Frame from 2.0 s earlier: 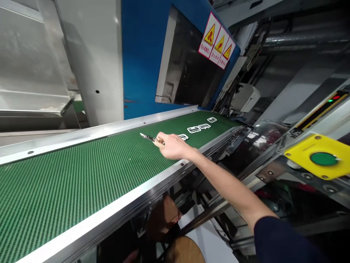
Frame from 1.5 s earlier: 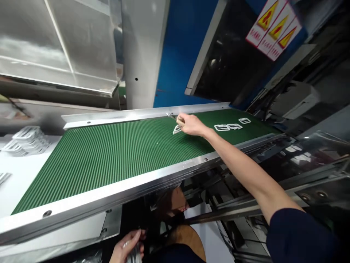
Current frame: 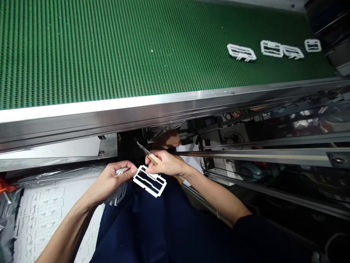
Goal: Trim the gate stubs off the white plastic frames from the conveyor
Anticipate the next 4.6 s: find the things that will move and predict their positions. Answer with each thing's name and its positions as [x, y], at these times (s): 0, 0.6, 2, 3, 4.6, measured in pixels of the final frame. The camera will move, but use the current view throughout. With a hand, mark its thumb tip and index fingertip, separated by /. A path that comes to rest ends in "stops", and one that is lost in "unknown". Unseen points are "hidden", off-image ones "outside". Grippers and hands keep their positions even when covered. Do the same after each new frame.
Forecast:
wooden-handled cutting nippers: [150, 155] [150, 158] [147, 161] [135, 157] [158, 152]
white plastic frame: [150, 181] [151, 183] [149, 187] [141, 186] [129, 180]
stack of white plastic frames: [117, 188] [122, 179] [117, 189] [113, 195] [85, 215]
left hand: [138, 170]/[134, 176] [138, 175]/[134, 181] [137, 178]/[130, 188] [131, 175]/[127, 183] [102, 182]/[102, 189]
right hand: [147, 173]/[148, 164] [148, 176]/[147, 166] [147, 180]/[144, 170] [134, 176]/[134, 167] [152, 172]/[151, 162]

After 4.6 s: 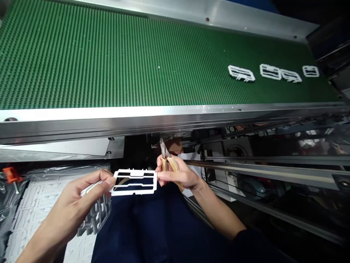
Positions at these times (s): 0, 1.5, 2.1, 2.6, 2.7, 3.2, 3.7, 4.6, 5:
wooden-handled cutting nippers: [166, 157] [162, 167] [158, 172] [158, 172] [156, 174] [150, 174] [152, 173] [148, 161] [147, 162]
white plastic frame: [135, 182] [136, 180] [136, 182] [133, 178] [132, 179] [133, 180] [133, 177] [142, 182] [142, 183]
stack of white plastic frames: [95, 210] [109, 196] [114, 194] [111, 190] [111, 191] [116, 190] [111, 190] [105, 195] [105, 194]
left hand: [113, 181]/[111, 188] [123, 176]/[122, 180] [125, 175]/[126, 178] [120, 174]/[120, 177] [121, 174]/[121, 177] [126, 174]/[126, 176] [122, 173]/[121, 176] [126, 175]/[124, 182] [125, 176]/[123, 182]
right hand: [160, 176]/[159, 167] [150, 189]/[156, 176] [147, 191]/[150, 179] [146, 188]/[149, 177] [145, 188]/[148, 177] [141, 190]/[144, 178] [144, 184]/[146, 169] [142, 174]/[143, 168] [142, 177]/[143, 169]

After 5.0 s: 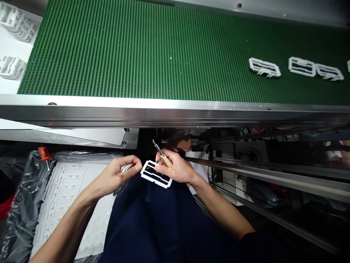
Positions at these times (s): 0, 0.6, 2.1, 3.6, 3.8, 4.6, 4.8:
wooden-handled cutting nippers: [162, 155] [162, 163] [186, 172] [184, 161] [180, 163] [176, 156] [175, 147]
white plastic frame: [157, 175] [157, 183] [166, 188] [158, 181] [155, 179] [154, 175] [148, 167]
stack of white plastic frames: [123, 180] [128, 179] [147, 168] [142, 182] [143, 181] [143, 178] [138, 174]
left hand: [142, 166]/[139, 172] [144, 177]/[137, 187] [162, 171]/[159, 177] [157, 173]/[164, 161] [152, 170]/[164, 160] [150, 165]/[161, 157] [143, 156]/[153, 148]
right hand: [157, 169]/[158, 162] [156, 180]/[157, 171] [194, 183]/[188, 172] [190, 165]/[188, 163] [187, 167]/[181, 160] [182, 159]/[179, 159] [170, 154]/[172, 156]

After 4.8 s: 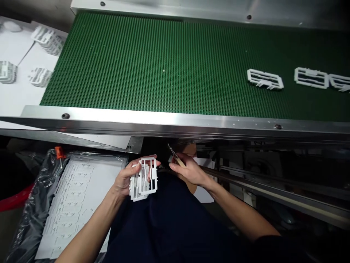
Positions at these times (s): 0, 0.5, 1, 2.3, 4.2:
wooden-handled cutting nippers: [177, 158] [168, 164] [160, 172] [110, 199] [93, 130]
white plastic frame: [148, 176] [147, 177] [148, 180] [99, 216] hidden
stack of white plastic frames: [138, 183] [137, 189] [143, 186] [99, 216] [8, 93]
left hand: [143, 165]/[154, 157] [138, 170]/[148, 159] [150, 168]/[148, 158] [93, 190]/[106, 188] outside
right hand: [171, 165]/[173, 166] [158, 174]/[160, 172] [151, 186]/[156, 171] [100, 221]/[104, 211] [89, 133]/[93, 124]

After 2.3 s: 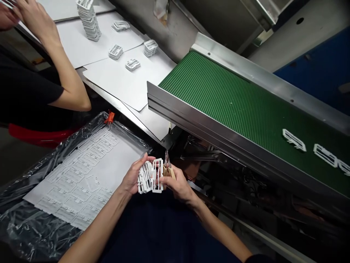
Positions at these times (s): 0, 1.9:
wooden-handled cutting nippers: [169, 167] [149, 113]
stack of white plastic frames: [145, 178] [115, 65]
left hand: [149, 155]/[155, 159] [113, 57]/[112, 58]
right hand: [159, 179]/[160, 174] [146, 115]/[151, 110]

